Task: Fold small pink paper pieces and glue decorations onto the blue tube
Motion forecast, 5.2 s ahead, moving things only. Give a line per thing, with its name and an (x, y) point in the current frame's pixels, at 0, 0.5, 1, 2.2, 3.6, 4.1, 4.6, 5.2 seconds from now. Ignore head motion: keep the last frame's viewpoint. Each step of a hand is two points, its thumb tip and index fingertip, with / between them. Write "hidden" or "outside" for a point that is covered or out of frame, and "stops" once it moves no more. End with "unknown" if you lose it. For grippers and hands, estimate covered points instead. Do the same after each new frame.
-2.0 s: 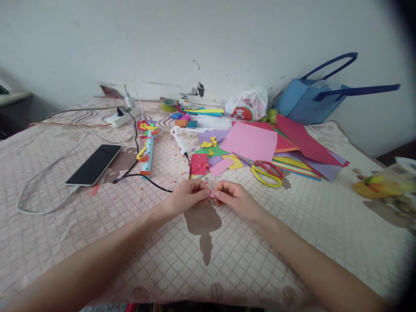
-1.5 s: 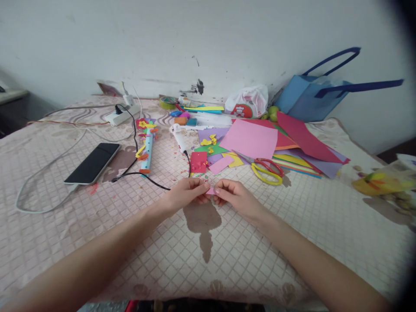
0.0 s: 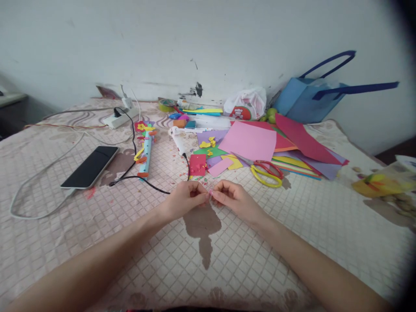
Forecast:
left hand: (212, 196)/(207, 201) (213, 196)/(209, 201) (213, 198)/(208, 203) (215, 201)/(210, 204) (211, 200)/(207, 204) (216, 207)/(219, 197) (213, 206)/(214, 206) (210, 193)/(208, 197)
right hand: (213, 192)/(215, 197) (212, 196)/(216, 201) (212, 195)/(215, 202) (212, 195)/(216, 202) (213, 188)/(213, 193) (132, 188)/(127, 191) (129, 180)/(127, 184) (205, 158)/(202, 161)

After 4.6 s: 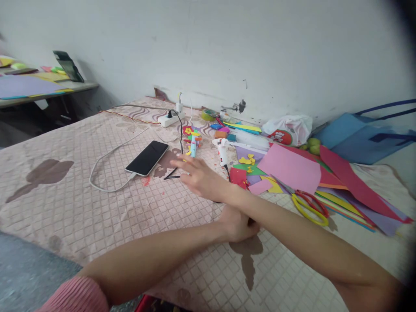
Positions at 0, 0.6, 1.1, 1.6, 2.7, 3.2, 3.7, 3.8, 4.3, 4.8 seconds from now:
small pink paper piece: hidden (261, 214) (256, 206) (256, 205) (253, 211) stops
left hand: (258, 225)/(258, 225) (259, 212)/(255, 216) (260, 203)/(251, 208) (257, 208)/(251, 212) (260, 210)/(252, 214) (260, 209)/(251, 213) (260, 210)/(250, 214) (260, 209)/(249, 214) (260, 211)/(251, 215) (256, 209)/(249, 212)
right hand: (189, 178)/(184, 182) (263, 177)/(257, 179) (259, 202)/(259, 210) (260, 203)/(260, 211) (257, 209)/(257, 215) (256, 209)/(257, 215) (258, 209)/(259, 214) stops

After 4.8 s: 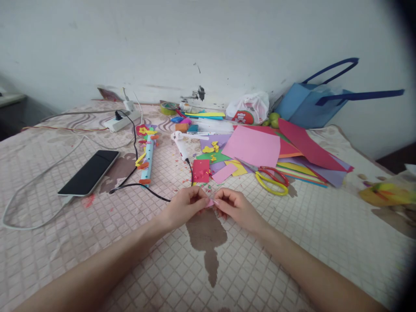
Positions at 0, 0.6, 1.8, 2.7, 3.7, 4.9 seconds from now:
right hand: (214, 200)/(218, 206) (214, 200)/(218, 205) (217, 201)/(214, 201) (219, 206)/(208, 206) (217, 199)/(213, 201) (215, 200)/(216, 205)

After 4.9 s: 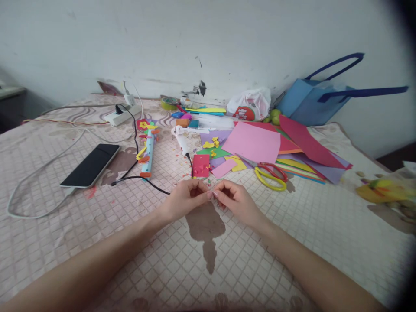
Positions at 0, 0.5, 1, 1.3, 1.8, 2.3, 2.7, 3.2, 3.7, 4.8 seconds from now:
small pink paper piece: (212, 193) (211, 196) (210, 195) (211, 195) (207, 193) (207, 193) (216, 178) (222, 182) (224, 190) (227, 186)
scissors with yellow and red handles: (268, 173) (268, 173) (268, 173) (268, 173) (268, 173) (265, 171) (268, 168) (256, 167) (240, 179) (239, 181)
left hand: (213, 195)/(209, 198) (213, 199)/(206, 202) (212, 194)/(209, 198) (212, 195)/(208, 199) (211, 192)/(205, 195) (211, 189)/(205, 193) (219, 177)/(213, 182) (226, 183)/(220, 187) (224, 189)/(221, 192) (230, 187)/(226, 189)
right hand: (214, 193)/(216, 198) (213, 195)/(214, 200) (212, 193)/(215, 199) (212, 194)/(215, 199) (237, 173)/(237, 177) (261, 173)/(270, 171) (266, 171)/(275, 171) (238, 178)/(238, 177) (225, 191)/(230, 188) (222, 196)/(225, 190)

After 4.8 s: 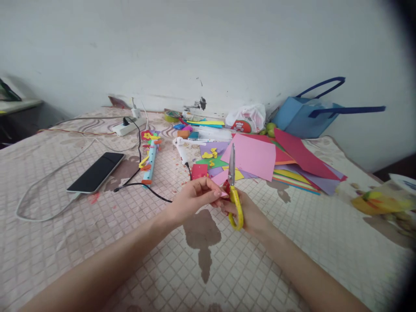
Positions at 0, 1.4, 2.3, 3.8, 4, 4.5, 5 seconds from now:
small pink paper piece: (222, 193) (207, 174) (211, 164) (211, 166) (210, 165) stops
scissors with yellow and red handles: (233, 189) (228, 197) (223, 198) stops
left hand: (223, 194)/(220, 196) (205, 173)/(204, 178) (210, 163)/(211, 168) (210, 165)/(210, 169) stops
right hand: (217, 203)/(220, 198) (216, 205)/(216, 201) (212, 206)/(215, 211) (213, 204)/(220, 212) (214, 204)/(221, 213) (215, 204)/(225, 213) (217, 205)/(226, 214)

